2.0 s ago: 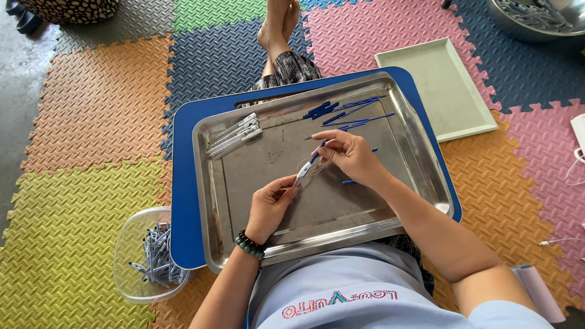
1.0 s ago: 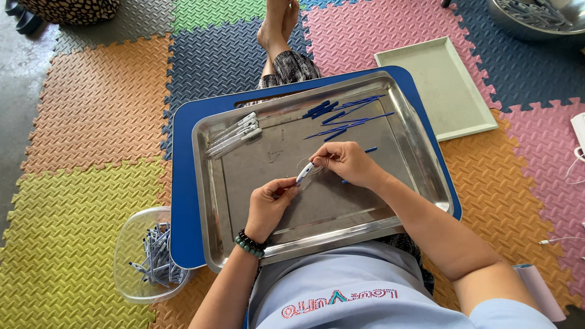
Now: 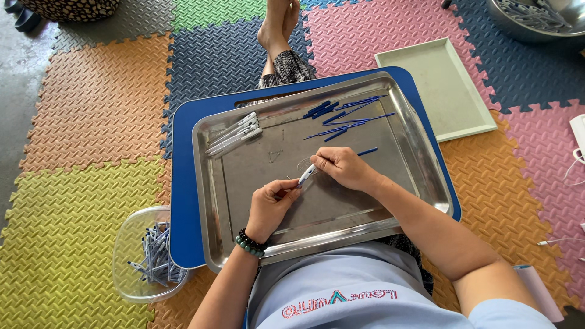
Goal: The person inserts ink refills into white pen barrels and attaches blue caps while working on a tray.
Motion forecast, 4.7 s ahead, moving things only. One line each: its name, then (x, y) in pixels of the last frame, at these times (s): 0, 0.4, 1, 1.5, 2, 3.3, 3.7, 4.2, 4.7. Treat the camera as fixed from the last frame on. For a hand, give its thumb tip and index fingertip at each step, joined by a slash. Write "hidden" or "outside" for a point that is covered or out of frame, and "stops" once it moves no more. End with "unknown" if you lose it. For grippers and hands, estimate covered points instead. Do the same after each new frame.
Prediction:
white pen barrel: (303, 178) (304, 179) (268, 166) hidden hidden hidden hidden hidden hidden
white pen barrel: hidden hidden hidden hidden hidden (235, 149) (239, 145) (304, 174) (305, 178)
left hand: (298, 191)/(297, 182) (300, 192)/(299, 183) (262, 179)/(265, 169) (149, 246)/(135, 242) (244, 144)/(239, 124) (254, 149)/(253, 140) (267, 145)/(267, 132) (306, 166)/(302, 149) (310, 169)/(305, 153)
right hand: (314, 155)/(321, 171) (314, 154)/(325, 172) (305, 155)/(310, 171) (291, 182)/(293, 173) (293, 187)/(295, 181) (298, 175)/(292, 170) (299, 173)/(294, 167) (308, 144)/(309, 141) (304, 149)/(307, 147)

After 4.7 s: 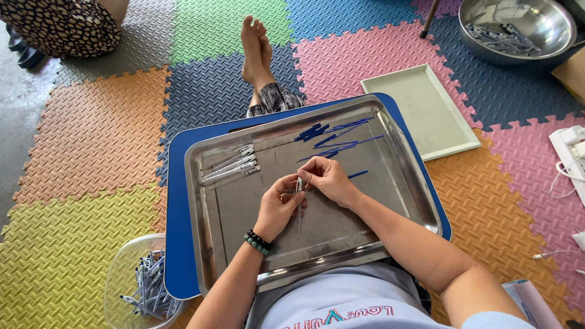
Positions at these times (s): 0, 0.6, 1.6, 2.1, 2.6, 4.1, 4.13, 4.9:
blue pen cap: (357, 174) (357, 174) (357, 174) (357, 174) (357, 174) hidden hidden (350, 160)
blue ink refill: hidden (334, 144) (337, 142) (334, 157) (329, 164) (307, 167) (307, 167) hidden
right hand: (297, 172)/(299, 170) (347, 139)/(346, 134) (339, 143)/(340, 142) (330, 150)/(330, 154) (335, 137)/(337, 146) (311, 160)/(310, 152) (316, 157)/(315, 150) (349, 164)/(350, 162)

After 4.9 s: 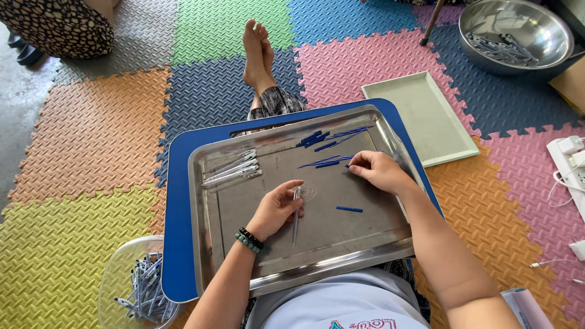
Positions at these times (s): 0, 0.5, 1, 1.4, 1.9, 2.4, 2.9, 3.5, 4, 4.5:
white pen barrel: (296, 213) (296, 215) (297, 215) (297, 216) (296, 215) (301, 209) (299, 210) (297, 210) (302, 194) (300, 195)
blue pen cap: (350, 166) (356, 161) (353, 159) (351, 160) (352, 160) (307, 167) (310, 171) (305, 173) (316, 163) hidden
right hand: (349, 170)/(349, 167) (353, 164)/(349, 155) (353, 164)/(347, 157) (354, 165)/(347, 158) (352, 164)/(344, 157) (307, 160)/(309, 152) (311, 163)/(315, 155) (305, 175)/(305, 165) (312, 163)/(315, 158) (311, 166)/(309, 171)

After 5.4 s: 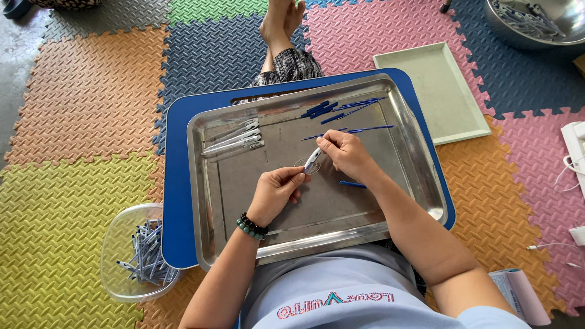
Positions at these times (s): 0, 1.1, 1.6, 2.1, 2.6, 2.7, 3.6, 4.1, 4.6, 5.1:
white pen barrel: hidden (236, 150) (236, 147) (302, 182) (297, 180) (297, 179) (296, 177) (295, 181) (300, 188) (287, 172)
blue ink refill: hidden hidden hidden hidden (330, 133) (330, 133) (336, 126) (322, 139) (324, 146) hidden
left hand: (304, 176)/(306, 169) (156, 185)/(150, 174) (238, 149)/(238, 143) (307, 181)/(306, 170) (299, 180)/(300, 169) (298, 179)/(300, 167) (294, 177)/(290, 152) (297, 177)/(297, 158) (302, 184)/(308, 168) (283, 167)/(288, 149)
right hand: (321, 139)/(323, 154) (274, 165)/(275, 166) (312, 158)/(308, 148) (311, 148)/(314, 143) (346, 130)/(343, 126) (351, 132)/(348, 126) (347, 133)/(350, 132) (332, 133)/(328, 133) (329, 137)/(324, 137) (340, 146)/(339, 143)

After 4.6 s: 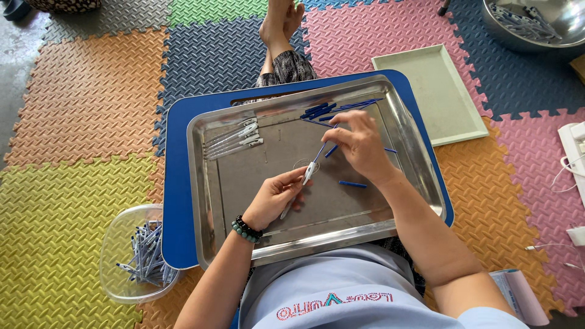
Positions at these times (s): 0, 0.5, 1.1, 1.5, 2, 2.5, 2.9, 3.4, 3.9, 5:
white pen barrel: (300, 188) (287, 173) (294, 182) (300, 188) (299, 187) (299, 188) (299, 189) (301, 190) (301, 191) hidden
blue pen cap: (332, 151) (332, 151) (314, 149) (318, 153) (315, 158) hidden hidden hidden hidden hidden
left hand: (302, 185)/(307, 169) (283, 168)/(288, 150) (298, 179)/(301, 161) (303, 186)/(309, 170) (303, 185)/(307, 171) (304, 186)/(308, 173) (305, 187)/(308, 174) (307, 189)/(309, 175) (308, 190)/(311, 176) (251, 154)/(250, 144)
right hand: (328, 138)/(323, 137) (339, 147)/(338, 144) (321, 145)/(319, 146) (321, 142)/(322, 140) (314, 150)/(314, 152) (312, 155)/(313, 160) (311, 157)/(313, 162) (312, 153)/(319, 168) (312, 151)/(323, 171) (288, 196)/(290, 191)

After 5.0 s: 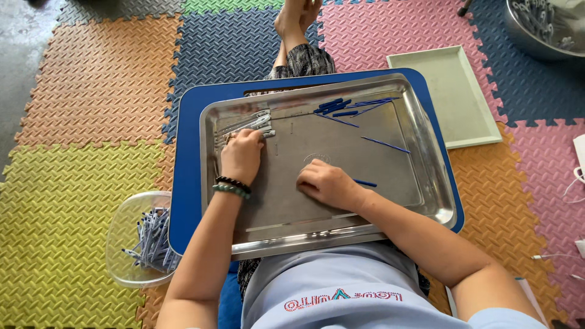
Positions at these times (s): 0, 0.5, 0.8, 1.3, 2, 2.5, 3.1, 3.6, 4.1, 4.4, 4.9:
white pen barrel: (247, 140) (297, 158) (309, 174) (311, 175) (307, 177) (308, 178) (310, 184) (310, 178) (308, 175) (311, 179) (310, 181)
blue pen cap: (364, 183) (364, 183) (364, 183) (364, 183) (364, 183) (364, 183) (364, 183) (364, 183) (344, 160) (334, 149) (325, 152)
blue ink refill: (385, 144) (385, 144) (385, 144) (385, 144) (352, 141) (345, 146) (345, 142) (323, 142) hidden hidden hidden
left hand: (262, 145)/(261, 135) (304, 158)/(304, 144) (313, 169)/(313, 157) (315, 169)/(315, 157) (312, 167)/(310, 155) (314, 170)/(314, 156) (318, 177)/(320, 164) (316, 171)/(318, 155) (309, 165)/(306, 139) (312, 172)/(311, 147) (312, 174)/(313, 154)
right hand: (298, 189)/(300, 184) (327, 136)/(329, 130) (324, 141)/(326, 138) (338, 137)/(336, 135) (342, 142)/(340, 139) (335, 146)/(333, 144) (335, 148)/(332, 146) (338, 145)/(335, 125) (347, 180)/(353, 177) (327, 153)/(325, 146) (325, 155)/(317, 148)

